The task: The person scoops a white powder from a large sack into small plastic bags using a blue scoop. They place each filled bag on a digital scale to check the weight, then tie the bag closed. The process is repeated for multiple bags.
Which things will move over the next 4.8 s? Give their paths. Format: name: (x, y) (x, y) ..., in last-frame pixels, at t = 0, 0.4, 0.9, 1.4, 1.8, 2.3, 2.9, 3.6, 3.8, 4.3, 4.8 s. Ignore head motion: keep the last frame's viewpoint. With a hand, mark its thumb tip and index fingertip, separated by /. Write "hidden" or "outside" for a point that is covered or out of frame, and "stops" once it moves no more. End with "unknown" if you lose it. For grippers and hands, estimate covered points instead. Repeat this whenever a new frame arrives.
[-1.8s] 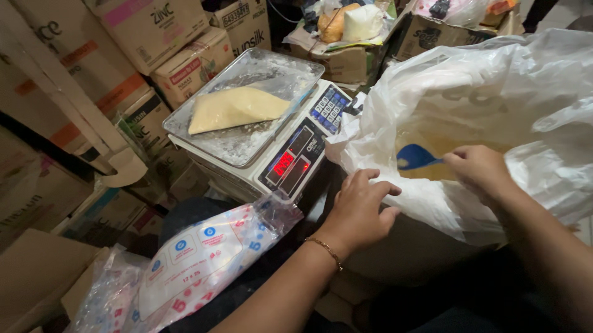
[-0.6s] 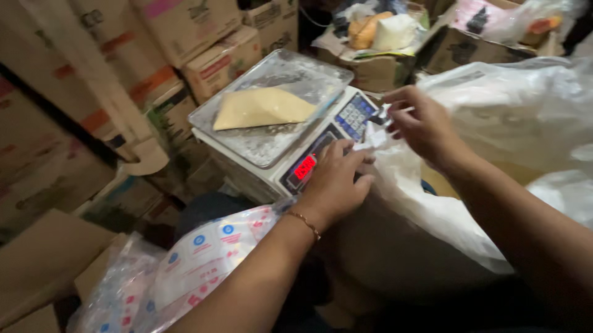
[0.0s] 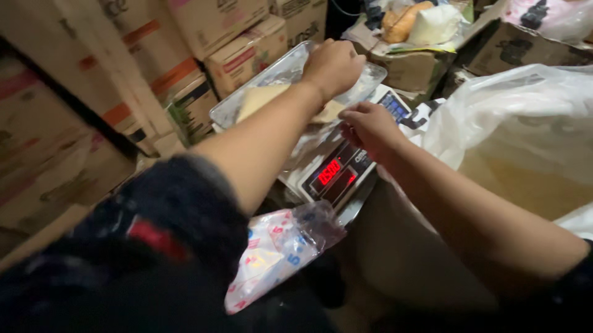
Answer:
small clear bag filled with pale powder: (269, 102) (335, 108) (290, 67) (434, 59) (565, 193) (547, 204) (513, 203) (517, 207) (521, 224) (495, 227) (502, 228)
left hand: (360, 59)/(352, 61) (345, 79)/(345, 75) outside outside (522, 24)/(532, 22) (522, 63)/(534, 57) (498, 143)/(498, 123) (510, 116)/(525, 114) (557, 128)/(547, 92) (530, 183)/(531, 174) (524, 162)/(511, 172)
right hand: (343, 112)/(343, 113) (343, 115)/(341, 123) (333, 32)/(330, 43) outside outside outside (570, 114)/(553, 125) (543, 172)/(544, 131) (508, 161)/(498, 160) (502, 156)/(495, 156) (566, 138)/(548, 133)

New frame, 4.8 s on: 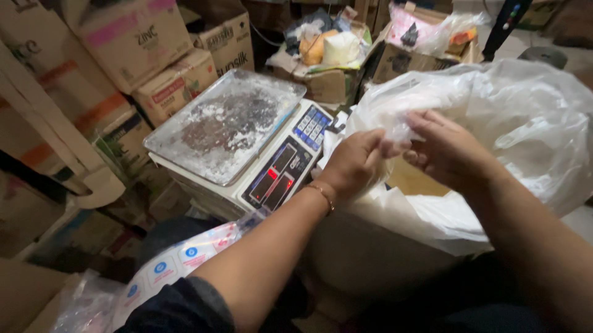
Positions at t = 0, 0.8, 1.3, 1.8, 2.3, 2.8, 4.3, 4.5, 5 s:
small clear bag filled with pale powder: (369, 190) (372, 198) (377, 200) (370, 179) (370, 191) (374, 192) (437, 196) (395, 155) (372, 181)
left hand: (388, 143)/(386, 153) (392, 131)/(395, 134) (373, 167)/(377, 163) (394, 119)/(386, 87) (391, 158)/(391, 150) (388, 138)/(390, 154) (423, 125)/(427, 124) (412, 112)/(412, 112) (372, 134)/(374, 131)
right hand: (417, 123)/(409, 121) (366, 147)/(365, 132) (342, 175)/(336, 175) (376, 119)/(371, 123) (364, 105)/(373, 126) (397, 130)/(400, 103) (427, 133)/(412, 136) (429, 119)/(422, 114) (393, 135)/(390, 134)

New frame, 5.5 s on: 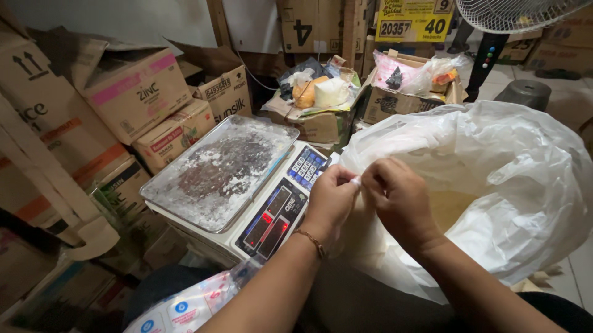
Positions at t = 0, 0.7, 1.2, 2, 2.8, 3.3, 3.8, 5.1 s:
left hand: (359, 180)/(358, 180) (353, 178)/(352, 177) (361, 181)/(359, 179) (364, 184)/(360, 172) (360, 182)/(352, 169) (363, 181)/(365, 188) (367, 188)/(365, 187) (373, 196)/(363, 190)
right hand: (366, 178)/(369, 179) (359, 186)/(362, 181) (368, 186)/(371, 182) (369, 186)/(368, 182) (363, 192)/(373, 190) (372, 179)/(380, 181) (372, 177)/(371, 190) (374, 184)/(376, 195)

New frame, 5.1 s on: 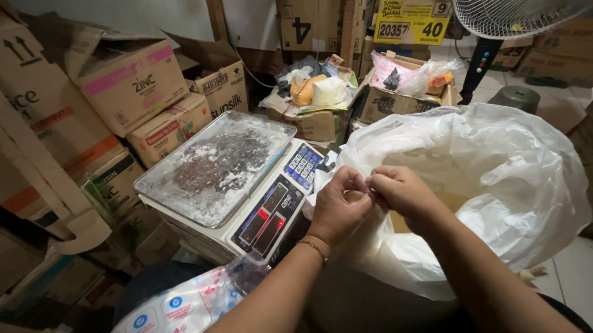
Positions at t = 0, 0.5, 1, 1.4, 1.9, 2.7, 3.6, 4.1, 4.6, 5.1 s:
small clear bag filled with pale powder: (365, 227) (368, 214) (380, 199) (427, 188) outside hidden hidden hidden hidden hidden
printed pack of plastic bags: (190, 302) (190, 302) (190, 302) (190, 302) (190, 302) (190, 302) (190, 302) (190, 302) outside outside
left hand: (370, 194)/(360, 188) (384, 216)/(357, 184) (374, 186)/(366, 177) (392, 165)/(397, 162) (485, 267)/(469, 226) (457, 278)/(460, 225) (404, 233)/(401, 190) (195, 235)/(191, 208) (176, 278)/(176, 277) (199, 268)/(195, 281)
right hand: (371, 182)/(372, 193) (381, 179)/(381, 188) (399, 166)/(388, 169) (440, 194)/(419, 185) outside (499, 250)/(501, 253) (548, 100)/(547, 78) (274, 258)/(266, 260) (222, 299)/(225, 295) (234, 288)/(237, 283)

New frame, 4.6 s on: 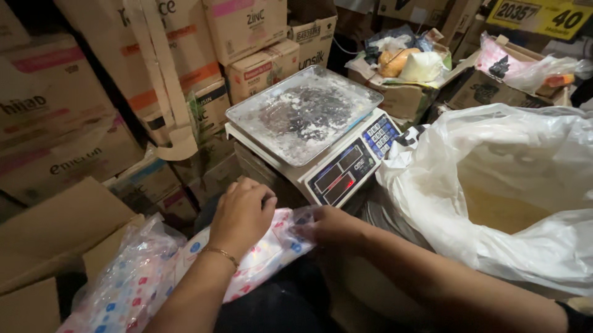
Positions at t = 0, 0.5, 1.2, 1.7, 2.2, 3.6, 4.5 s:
small clear plastic bag: hidden hidden (407, 156) (407, 192) (414, 204) (421, 216) (423, 232)
printed pack of plastic bags: (250, 259) (255, 258) (264, 251) (235, 231) stops
left hand: (272, 200)/(270, 199) (293, 198)/(284, 208) (292, 211)/(283, 209) (406, 160)/(400, 165) (430, 160)/(418, 170) (425, 174)/(415, 175) (417, 205)/(416, 201)
right hand: (298, 231)/(298, 230) (308, 226)/(310, 223) (463, 114)/(461, 121) (430, 141)/(436, 151) (419, 186)/(427, 195) (446, 188)/(444, 182) (493, 179)/(482, 172)

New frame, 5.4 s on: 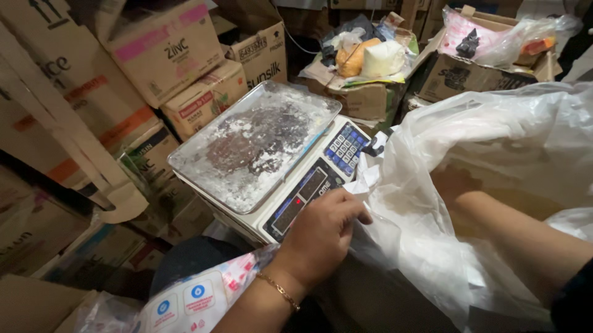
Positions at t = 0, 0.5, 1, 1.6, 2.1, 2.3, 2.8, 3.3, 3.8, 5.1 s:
small clear plastic bag: (375, 240) (375, 233) (375, 226) (375, 196) (480, 171) (457, 221) (478, 216) (467, 217) (467, 221) (441, 201)
translucent plastic scooping container: hidden hidden hidden hidden (508, 199) (519, 195) (585, 177) (578, 188) (564, 154) hidden
left hand: (351, 222)/(365, 223) (348, 214)/(363, 211) (348, 208)/(363, 204) (332, 157)/(359, 150) (429, 107)/(461, 101) (446, 162)/(462, 164) (461, 172)/(471, 169) (486, 179)/(486, 169) (488, 183)/(489, 174) (430, 179)/(440, 160)
right hand: (417, 197)/(425, 177) (474, 186)/(477, 176) (424, 195)/(424, 191) (423, 197)/(419, 195) (499, 212)/(496, 201) (530, 220)/(523, 198) outside outside (576, 169)/outside (439, 213)/(445, 192)

